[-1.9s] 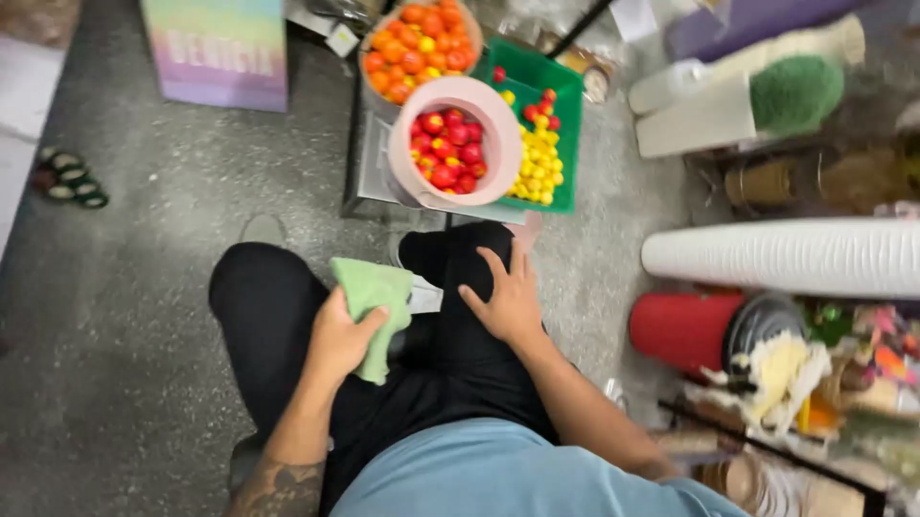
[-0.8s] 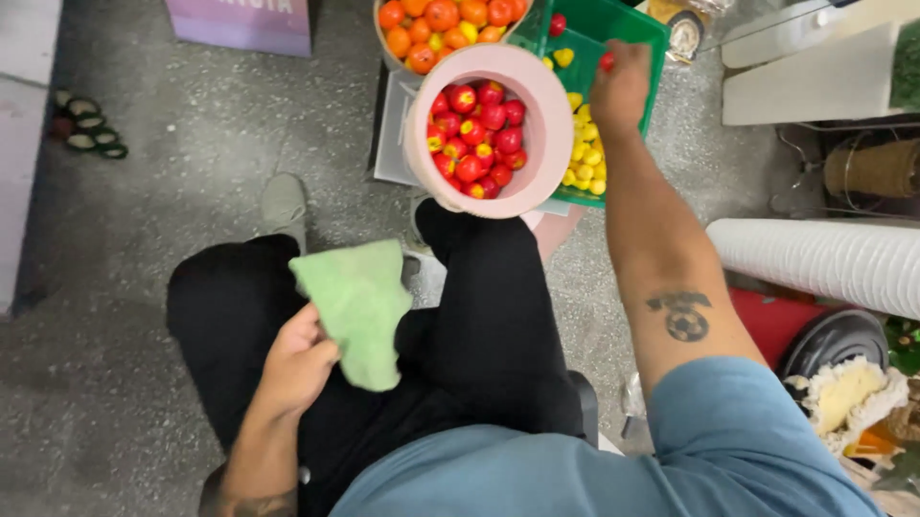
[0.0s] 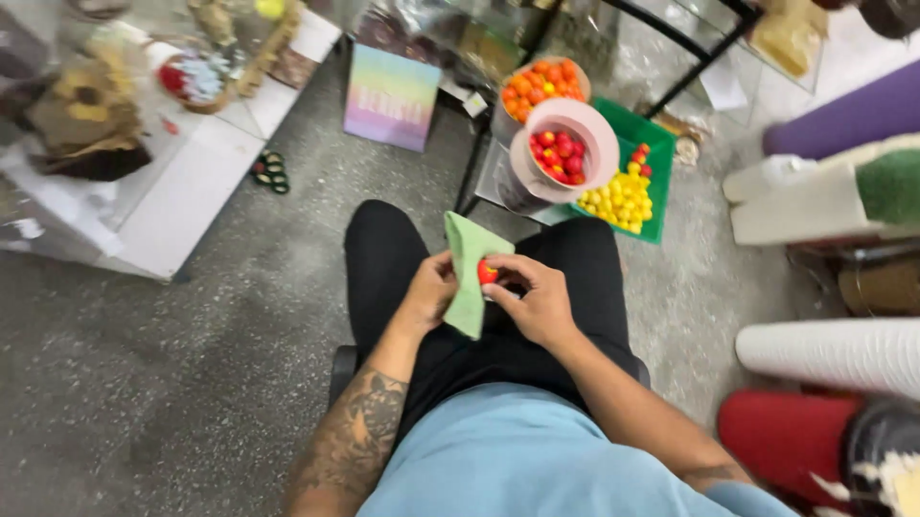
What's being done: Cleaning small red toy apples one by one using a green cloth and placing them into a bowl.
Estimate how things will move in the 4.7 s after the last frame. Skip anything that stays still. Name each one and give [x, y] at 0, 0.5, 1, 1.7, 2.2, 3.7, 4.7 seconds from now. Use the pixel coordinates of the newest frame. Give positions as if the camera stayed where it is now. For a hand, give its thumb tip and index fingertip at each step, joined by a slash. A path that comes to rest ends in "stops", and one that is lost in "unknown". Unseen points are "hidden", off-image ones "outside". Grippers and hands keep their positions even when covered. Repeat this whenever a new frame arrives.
light green cloth: [467, 270] [466, 264] [499, 249] [527, 275] [509, 267] [483, 269] [481, 270]
small red toy apple: [487, 271] [484, 260] [509, 252] [550, 258] [533, 250] [499, 255] [506, 256]
left hand: [486, 283]/[480, 257] [479, 275]/[470, 250] [503, 254]/[505, 237] [542, 257]/[539, 252] [527, 256]/[525, 247] [497, 254]/[492, 245] [494, 262]/[493, 246]
right hand: [483, 289]/[487, 263] [484, 271]/[489, 253] [509, 266]/[515, 246] [540, 269]/[546, 244] [521, 263]/[527, 232] [489, 266]/[496, 237] [504, 266]/[500, 243]

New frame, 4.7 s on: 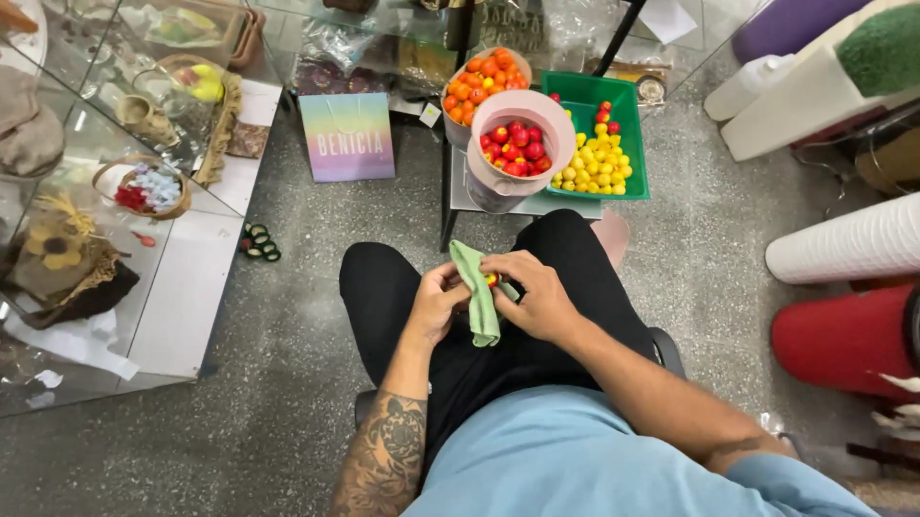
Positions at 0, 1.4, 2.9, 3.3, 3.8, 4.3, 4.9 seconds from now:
light green cloth: [476, 293] [454, 302] [460, 297] [472, 294] stops
small red toy apple: [490, 279] [466, 287] [472, 283] [483, 279] stops
left hand: [485, 282]/[480, 265] [462, 280]/[457, 268] [469, 283]/[464, 268] [477, 272]/[474, 258] [478, 278]/[478, 262] stops
right hand: [493, 288]/[481, 267] [464, 293]/[455, 275] [474, 291]/[459, 269] [490, 286]/[478, 265] stops

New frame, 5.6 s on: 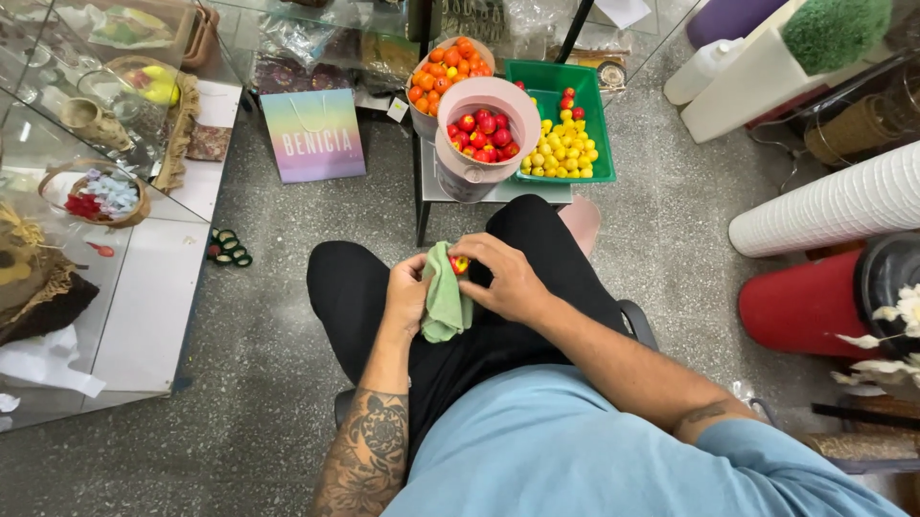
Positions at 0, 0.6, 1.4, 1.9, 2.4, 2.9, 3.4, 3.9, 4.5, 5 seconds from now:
light green cloth: [443, 294] [442, 303] [444, 302] [445, 309] [442, 301] [442, 301] [447, 306] [443, 308] [444, 315] [438, 307]
small red toy apple: [459, 264] [450, 273] [452, 274] [460, 274] [453, 267] [452, 272] [456, 273] [451, 276] stops
left hand: [457, 263]/[450, 260] [449, 270]/[446, 261] [441, 267]/[443, 258] [460, 274]/[459, 264] [449, 265]/[444, 262] [450, 269]/[446, 263] [451, 266]/[451, 263] [441, 273]/[445, 263] [444, 275]/[446, 271] [439, 268]/[441, 264]
right hand: [456, 278]/[449, 252] [450, 280]/[439, 261] [451, 282]/[434, 262] [459, 283]/[451, 261] [455, 277]/[448, 259] [450, 279]/[445, 265] [459, 280]/[441, 264] stops

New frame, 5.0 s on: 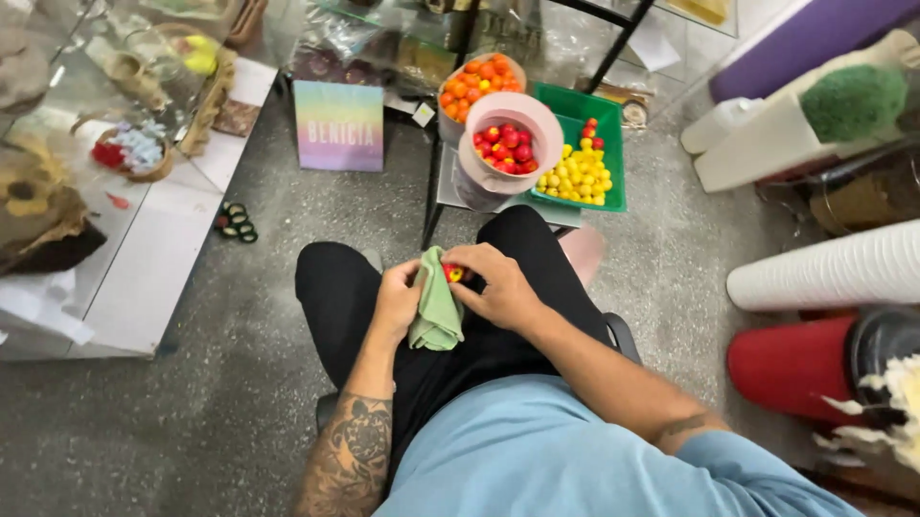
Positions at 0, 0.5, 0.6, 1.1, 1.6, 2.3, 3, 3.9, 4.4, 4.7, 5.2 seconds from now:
light green cloth: [436, 303] [443, 302] [437, 301] [441, 301] [442, 304] [456, 303] [468, 298] [460, 295] stops
small red toy apple: [453, 273] [456, 270] [451, 268] [451, 266] [456, 269] [473, 264] [478, 261] [470, 253] stops
left hand: [442, 265]/[444, 263] [446, 260]/[451, 263] [442, 258]/[448, 260] [440, 261]/[446, 259] [447, 262]/[451, 260] [466, 261]/[471, 259] [472, 255]/[472, 263] [465, 251]/[465, 252] [453, 255]/[460, 253] [460, 255]/[465, 255] [460, 252]/[464, 251]
right hand: [449, 281]/[443, 259] [457, 277]/[439, 254] [452, 280]/[442, 248] [448, 279]/[442, 247] [460, 280]/[448, 253] [468, 278]/[465, 243] [480, 275]/[470, 247] [471, 264]/[461, 242] [470, 258]/[461, 234] stops

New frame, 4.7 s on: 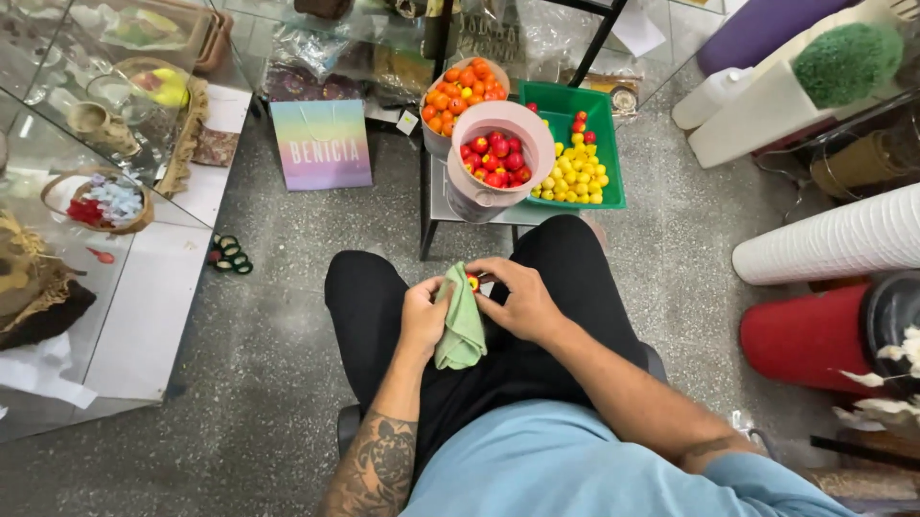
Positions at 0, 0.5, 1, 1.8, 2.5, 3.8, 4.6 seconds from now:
right hand: [472, 293]/[466, 267] [473, 290]/[462, 264] [473, 291]/[459, 269] [462, 291]/[458, 267] [471, 298]/[455, 281] [459, 304]/[453, 282] [465, 295]/[456, 275]

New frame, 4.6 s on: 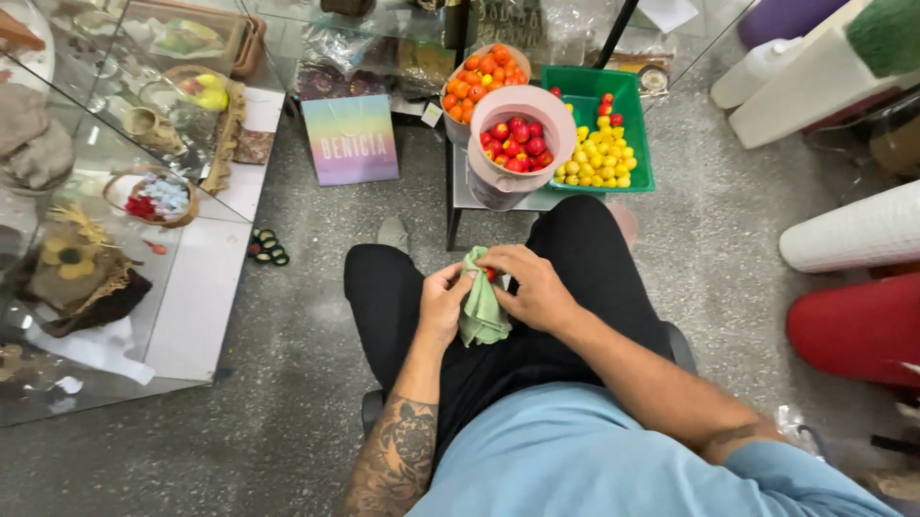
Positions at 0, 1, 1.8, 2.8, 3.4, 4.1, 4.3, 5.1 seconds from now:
light green cloth: [482, 302] [485, 312] [489, 301] [496, 311] [504, 310] [509, 296] [516, 306] [503, 295]
small red toy apple: [489, 273] [497, 279] [480, 262] [499, 275] [505, 274] [517, 265] stops
left hand: [480, 268]/[481, 260] [485, 276]/[489, 269] [481, 262]/[486, 255] [493, 269]/[496, 267] [503, 266]/[507, 262] [516, 258]/[515, 256] [524, 264]/[523, 260] [504, 272]/[504, 265]
right hand: [488, 281]/[478, 261] [493, 285]/[482, 273] [488, 279]/[481, 271] [496, 287]/[488, 264] [510, 285]/[495, 267] [524, 273]/[519, 258] [529, 271]/[514, 261] [519, 273]/[516, 254]

